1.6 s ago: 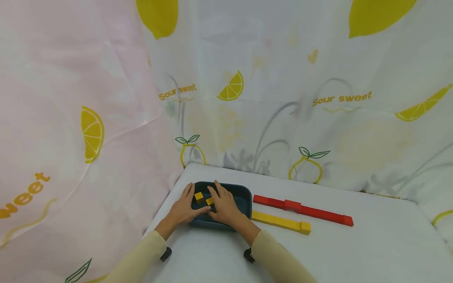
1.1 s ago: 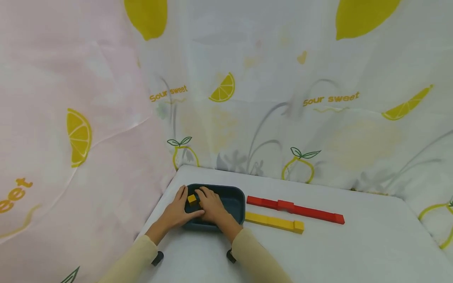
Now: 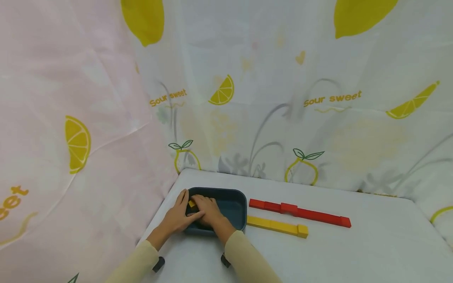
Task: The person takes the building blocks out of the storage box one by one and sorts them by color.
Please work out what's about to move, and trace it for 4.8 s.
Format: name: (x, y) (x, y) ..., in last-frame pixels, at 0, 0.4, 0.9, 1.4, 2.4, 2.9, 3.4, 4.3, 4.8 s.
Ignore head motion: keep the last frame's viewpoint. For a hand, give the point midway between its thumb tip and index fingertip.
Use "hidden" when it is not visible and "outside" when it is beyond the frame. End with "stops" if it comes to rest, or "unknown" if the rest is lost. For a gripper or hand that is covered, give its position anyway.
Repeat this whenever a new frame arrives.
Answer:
yellow cube block: (192, 204) (190, 210) (189, 212) (189, 212) (191, 212) (192, 211) (194, 207) (202, 197) (210, 203)
right hand: (185, 206) (187, 211) (186, 213) (186, 213) (187, 214) (188, 212) (190, 209) (197, 200) (205, 206)

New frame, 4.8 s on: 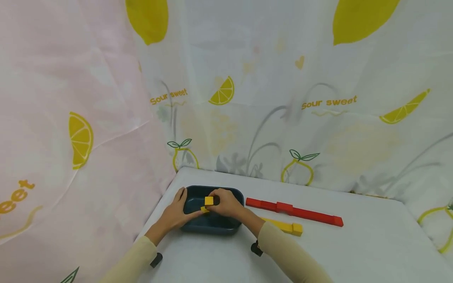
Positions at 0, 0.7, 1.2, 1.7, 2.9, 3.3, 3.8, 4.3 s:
yellow cube block: (209, 201) (227, 199) (241, 198) (273, 211) (308, 230) stops
right hand: (203, 204) (220, 203) (232, 201) (263, 213) (300, 233) (298, 233) stops

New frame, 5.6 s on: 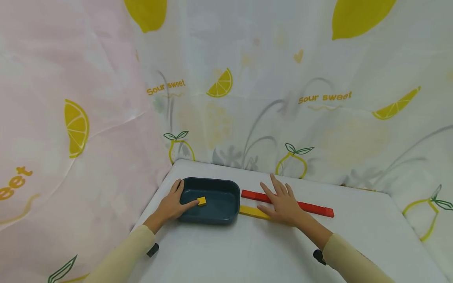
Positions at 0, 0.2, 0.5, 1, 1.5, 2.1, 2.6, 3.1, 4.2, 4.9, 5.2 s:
yellow cube block: (202, 201) (202, 201) (202, 201) (202, 201) (202, 201) (201, 203) (202, 202) (203, 202) (207, 195) (236, 199) (260, 201)
right hand: (255, 197) (249, 194) (237, 191) (215, 193) (196, 198) (191, 206) (194, 204) (195, 203) (200, 198) (229, 202) (252, 204)

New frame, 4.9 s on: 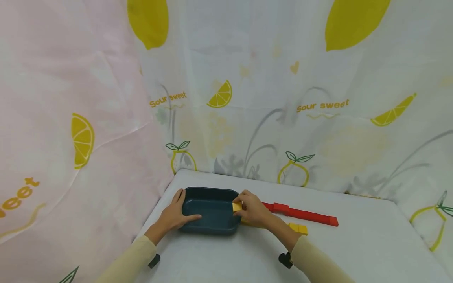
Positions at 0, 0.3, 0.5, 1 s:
yellow cube block: (237, 207) (261, 209) (276, 213) (300, 218)
right hand: (229, 210) (253, 213) (268, 215) (292, 221)

